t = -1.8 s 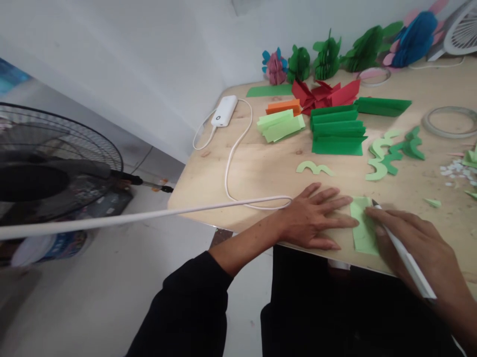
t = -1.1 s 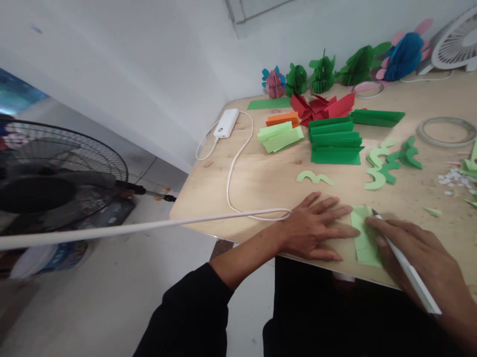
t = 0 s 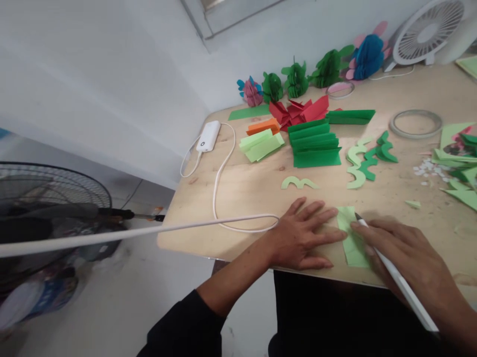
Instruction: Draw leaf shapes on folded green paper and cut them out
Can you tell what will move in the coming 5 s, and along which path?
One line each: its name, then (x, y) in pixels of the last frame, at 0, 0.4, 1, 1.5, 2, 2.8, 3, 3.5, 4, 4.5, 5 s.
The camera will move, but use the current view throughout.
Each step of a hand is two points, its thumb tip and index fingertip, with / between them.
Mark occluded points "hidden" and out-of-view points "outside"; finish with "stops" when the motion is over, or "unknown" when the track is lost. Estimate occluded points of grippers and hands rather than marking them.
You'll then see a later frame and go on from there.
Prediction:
white marker pen: (397, 276) (388, 275) (390, 274) (393, 275) (393, 275) (400, 248) (393, 234) (392, 230) (391, 232) (391, 238) (395, 245)
right hand: (373, 251)/(353, 228) (370, 258)/(348, 230) (373, 255)/(350, 229) (375, 256)/(351, 229) (373, 256)/(353, 229) (373, 244)/(357, 223) (365, 232)/(355, 224) (356, 227)/(352, 222) (355, 226)/(350, 222) (357, 233)/(354, 226) (361, 240)/(357, 231)

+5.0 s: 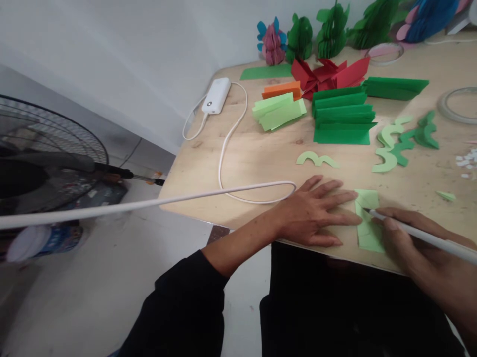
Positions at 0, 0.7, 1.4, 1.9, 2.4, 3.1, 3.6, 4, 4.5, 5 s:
white marker pen: (423, 235) (426, 227) (420, 225) (421, 227) (422, 227) (423, 225) (424, 222) (431, 267) (429, 288) (429, 289)
right hand: (383, 226)/(376, 217) (394, 221)/(382, 216) (384, 216)/(374, 219) (384, 217)/(376, 220) (388, 220)/(380, 219) (389, 217)/(381, 215) (387, 213)/(379, 212) (394, 249)/(379, 227) (384, 251)/(376, 229) (384, 250)/(376, 228)

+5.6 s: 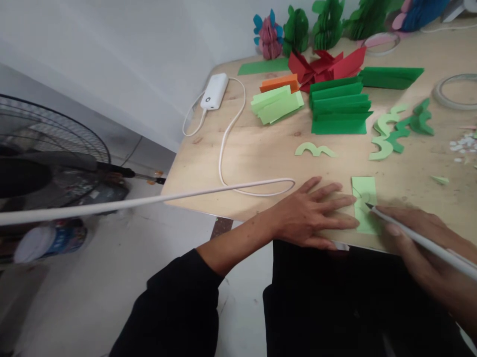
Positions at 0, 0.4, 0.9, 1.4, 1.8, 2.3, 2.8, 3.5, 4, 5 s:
white marker pen: (425, 243) (417, 230) (418, 233) (419, 234) (420, 235) (422, 237) (423, 241) (424, 248) (423, 249) (428, 267)
right hand: (388, 229)/(374, 213) (383, 224)/(370, 215) (379, 221)/(366, 214) (378, 222)/(366, 213) (378, 223)/(367, 214) (385, 225)/(372, 217) (387, 230)/(375, 220) (388, 235)/(374, 224) (389, 235)/(378, 227) (382, 238)/(372, 216)

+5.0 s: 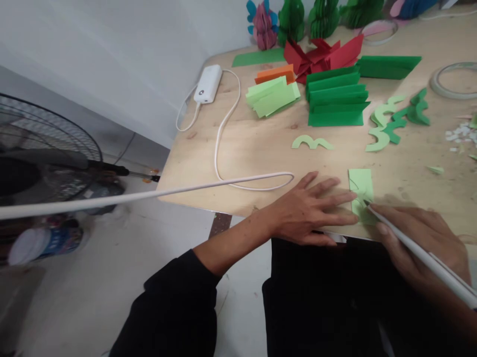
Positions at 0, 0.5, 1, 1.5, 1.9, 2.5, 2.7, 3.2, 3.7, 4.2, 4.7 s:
white marker pen: (423, 255) (421, 228) (417, 226) (415, 226) (415, 226) (418, 226) (419, 225) (421, 223) (422, 222) (419, 218) (417, 217)
right hand: (379, 228)/(369, 207) (390, 217)/(376, 215) (381, 218)/(372, 216) (381, 219)/(371, 216) (382, 217)/(372, 216) (387, 217)/(376, 216) (388, 216)/(377, 215) (394, 216)/(382, 213) (394, 213)/(381, 213) (386, 209)/(376, 208) (383, 208)/(373, 205)

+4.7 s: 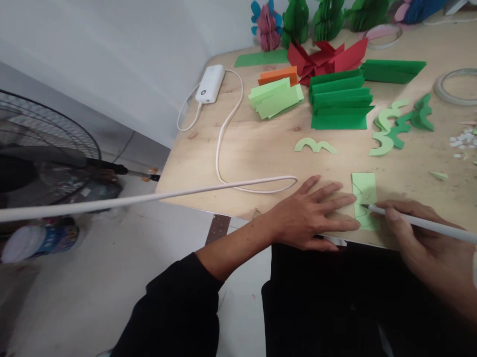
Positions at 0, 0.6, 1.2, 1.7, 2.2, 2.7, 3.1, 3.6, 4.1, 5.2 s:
white marker pen: (422, 223) (430, 224) (468, 237) (441, 240) (437, 240) (434, 239) (426, 237) (430, 239) (422, 236) (425, 238)
light green wavy paper template: (361, 200) (361, 200) (361, 200) (363, 203) (349, 204) (341, 214) (321, 205) (334, 182) (337, 194) (337, 194)
left hand: (337, 249)/(354, 226) (337, 249)/(355, 226) (353, 228)/(350, 208) (360, 206)/(355, 200) (332, 204)/(329, 202) (328, 211)/(330, 209) (308, 201)/(318, 198) (320, 196)/(326, 190) (314, 201)/(320, 196) (350, 224)/(344, 211)
right hand: (387, 213)/(376, 210) (388, 210)/(377, 210) (420, 209)/(413, 191) (408, 216)/(393, 201) (411, 218)/(395, 201) (406, 220)/(396, 201) (404, 222)/(395, 201) (413, 225)/(398, 199) (399, 220)/(393, 201) (403, 221)/(394, 201)

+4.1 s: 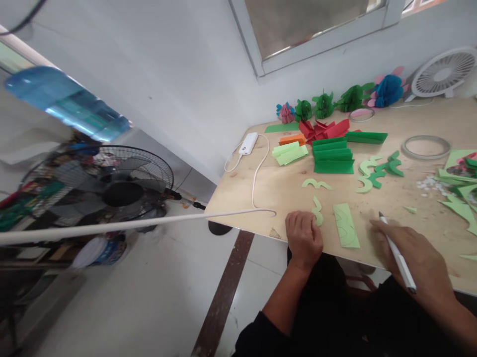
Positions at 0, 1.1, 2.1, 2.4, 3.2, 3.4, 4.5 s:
folded light green paper: (293, 156) (293, 156) (293, 156) (293, 156) (294, 153) (298, 162) (294, 190)
left hand: (313, 223)/(317, 219) (342, 243)/(335, 231) (344, 218)/(343, 214) (322, 181)/(323, 178) (295, 165)/(296, 166) (296, 171)/(296, 172) (317, 169)/(319, 171)
right hand: (379, 240)/(373, 225) (379, 240)/(370, 224) (380, 247)/(372, 226) (383, 250)/(373, 227) unknown

